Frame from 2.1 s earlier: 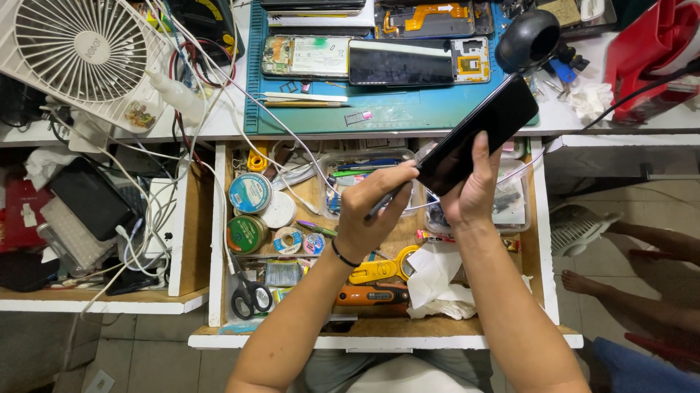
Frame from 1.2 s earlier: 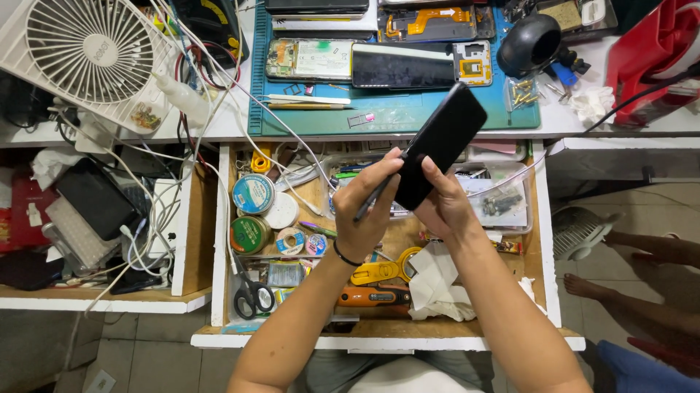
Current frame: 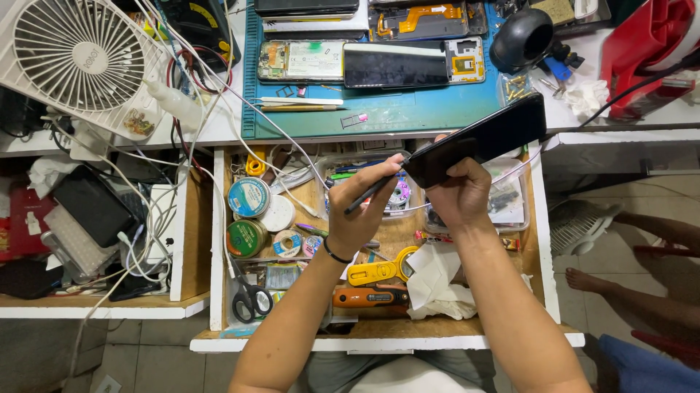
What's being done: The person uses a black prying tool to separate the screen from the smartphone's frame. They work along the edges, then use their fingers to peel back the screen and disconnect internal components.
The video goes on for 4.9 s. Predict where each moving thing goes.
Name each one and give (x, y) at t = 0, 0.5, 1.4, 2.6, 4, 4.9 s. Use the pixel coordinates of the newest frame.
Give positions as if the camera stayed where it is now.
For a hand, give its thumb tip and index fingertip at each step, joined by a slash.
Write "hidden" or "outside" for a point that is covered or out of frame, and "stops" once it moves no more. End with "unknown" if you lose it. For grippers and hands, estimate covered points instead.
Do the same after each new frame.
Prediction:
black smartphone: (476, 140) (487, 147) (466, 145) (441, 122) (436, 115) (430, 110)
black prying tool: (372, 190) (394, 213) (364, 172) (371, 176) (347, 163) (343, 163)
left hand: (397, 178)/(401, 169) (406, 194)/(418, 181) (394, 179)/(399, 165) (393, 175)/(396, 159) (377, 164)/(379, 147) (372, 162)/(373, 145)
right hand: (448, 175)/(446, 141) (454, 179)/(454, 145) (448, 179)/(446, 140) (402, 172)/(467, 112) (423, 165)/(471, 119) (417, 159)/(469, 112)

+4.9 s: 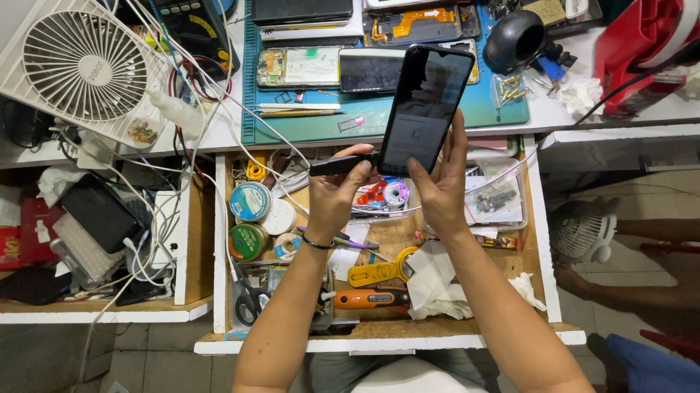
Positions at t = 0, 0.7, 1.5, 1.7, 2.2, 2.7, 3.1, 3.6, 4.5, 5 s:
black smartphone: (425, 110) (426, 113) (424, 115) (425, 115) (418, 116) (426, 116) (430, 117) (424, 116) (423, 121) (426, 127)
black prying tool: (341, 165) (340, 166) (344, 165) (342, 164) (341, 163) (351, 168) (357, 173) (345, 163) (349, 162) (356, 166)
left hand: (369, 163)/(370, 146) (371, 162)/(371, 145) (371, 164)/(373, 149) (368, 163)/(372, 147) (367, 163)/(370, 148) (378, 165)/(380, 150) (384, 168)/(385, 155) (370, 164)/(373, 149) (375, 160)/(377, 143) (381, 164)/(387, 149)
right hand: (414, 159)/(464, 111) (429, 164)/(463, 116) (426, 172)/(457, 120) (426, 172)/(458, 119) (429, 171)/(469, 114) (426, 170)/(459, 115) (428, 174)/(461, 118) (425, 171)/(457, 114) (421, 170)/(458, 125) (431, 166)/(459, 124)

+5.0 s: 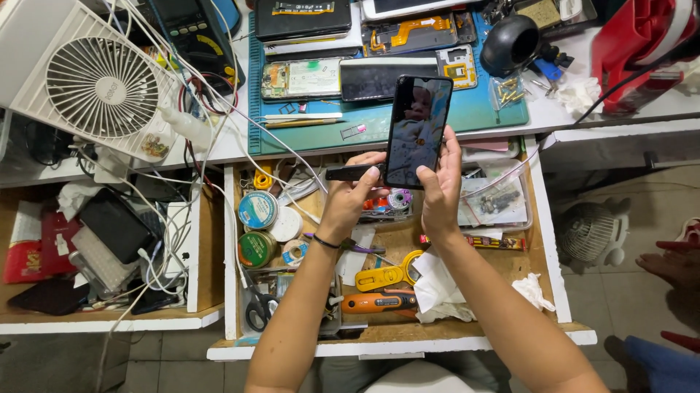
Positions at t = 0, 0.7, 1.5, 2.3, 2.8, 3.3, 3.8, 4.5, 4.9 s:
black smartphone: (418, 132) (419, 127) (449, 133) (445, 135) (437, 134) (432, 127) stops
black prying tool: (352, 172) (357, 178) (394, 196) (393, 196) (390, 190) (395, 172) (428, 158) (419, 171) (407, 178)
left hand: (375, 170)/(381, 154) (378, 172)/(384, 152) (409, 186)/(410, 165) (408, 187)/(409, 166) (406, 186)/(393, 158) (400, 188)/(388, 151) (400, 186)/(401, 168) (401, 190)/(400, 180) (396, 192)/(399, 178)
right hand: (424, 170)/(451, 128) (420, 170)/(448, 117) (409, 152)/(466, 133) (408, 152)/(466, 129) (401, 163)/(468, 128) (402, 174)/(466, 119) (426, 166)/(451, 130) (416, 175)/(451, 123) (406, 178)/(451, 124)

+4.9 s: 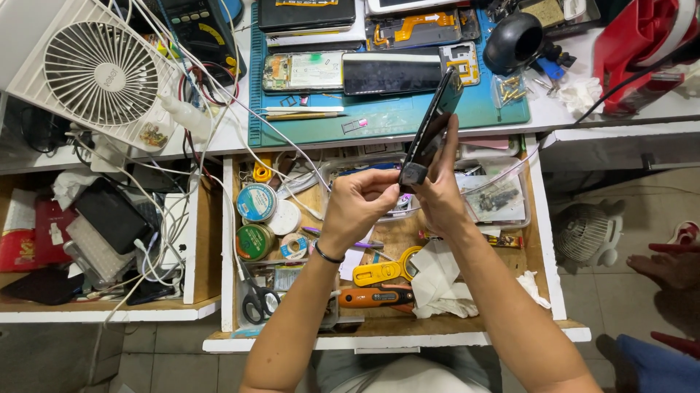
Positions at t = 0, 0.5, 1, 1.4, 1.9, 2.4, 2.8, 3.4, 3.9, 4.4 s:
black smartphone: (434, 123) (433, 128) (425, 133) (430, 133) (423, 133) (440, 134) (442, 132) (438, 134) (429, 135) (435, 129)
black prying tool: (412, 175) (408, 175) (404, 173) (401, 181) (408, 167) (458, 138) (466, 136) (454, 141) (439, 147) (412, 169)
left hand: (401, 189)/(404, 174) (404, 191)/(404, 178) (399, 186)/(400, 179) (398, 193)/(401, 183) (403, 191)/(401, 180) (409, 191)/(414, 171) (416, 192)/(421, 170) (410, 188)/(415, 171) (409, 186)/(412, 182) (406, 190)/(406, 177)
right hand: (411, 175)/(457, 122) (408, 176)/(456, 125) (409, 169)/(450, 122) (412, 173)/(461, 122) (411, 167)/(447, 122) (452, 148)/(445, 126) (455, 149)/(446, 125) (447, 151)/(448, 126) (438, 154)/(442, 126) (418, 165)/(461, 115)

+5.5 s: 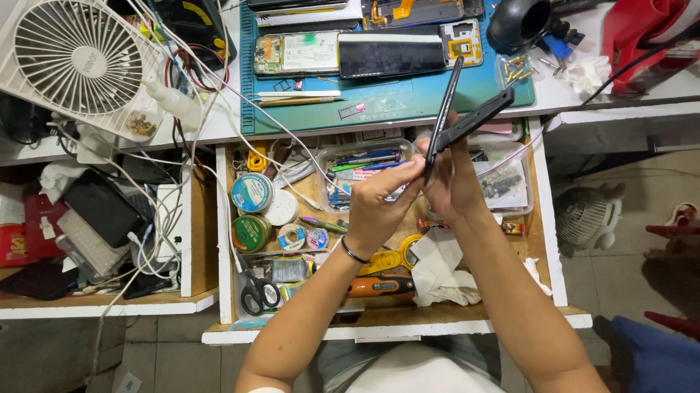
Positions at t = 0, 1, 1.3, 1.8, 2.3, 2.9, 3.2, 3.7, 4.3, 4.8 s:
black smartphone: (443, 116) (442, 120) (468, 119) (465, 107) (436, 120) (438, 135) (433, 140) (441, 132) (438, 138) (469, 134)
black prying tool: (471, 121) (526, 115) (559, 129) (472, 164) (401, 185) (363, 152) (366, 151) (367, 168) (364, 206) (363, 179)
left hand: (424, 178)/(428, 163) (421, 182)/(428, 161) (417, 181)/(425, 161) (447, 213)/(426, 169) (413, 178)/(415, 164) (385, 152)/(394, 147) (385, 153)/(392, 153) (390, 161)/(395, 159) (389, 181)/(391, 169) (389, 173)/(389, 185)
right hand: (463, 136)/(443, 109) (502, 130)/(430, 138) (524, 140)/(454, 132) (452, 151)/(472, 97) (435, 147)/(451, 106) (448, 121)/(444, 113) (446, 128)/(442, 118) (448, 123)/(438, 119) (433, 137)/(418, 123) (472, 136)/(463, 110)

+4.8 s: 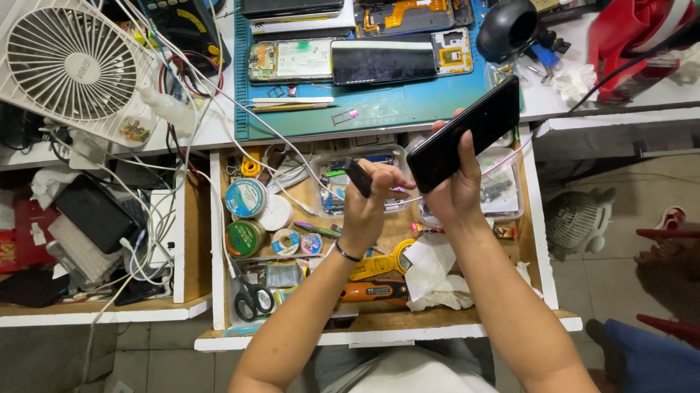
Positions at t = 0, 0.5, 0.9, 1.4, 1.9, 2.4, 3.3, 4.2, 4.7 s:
black smartphone: (464, 133) (389, 143) (399, 215) (393, 191) (410, 192) (405, 195) (404, 194) (409, 194) (403, 191)
black prying tool: (360, 178) (279, 170) (328, 172) (272, 154) (312, 169) (335, 166) (335, 180) (358, 209) (350, 204)
left hand: (385, 172)/(386, 184) (330, 148)/(303, 172) (382, 175)/(343, 185) (269, 140)/(293, 135) (338, 159)/(348, 133) (373, 168)/(367, 152) (376, 179)/(372, 172) (376, 194)/(393, 180) (366, 198)/(386, 183)
right hand: (467, 135)/(458, 110) (492, 127)/(439, 109) (385, 203)/(375, 192) (383, 192)/(383, 190) (392, 193)/(402, 189) (385, 200)/(396, 194) (379, 202)/(389, 197) (381, 188)/(392, 191) (385, 186)/(408, 197)

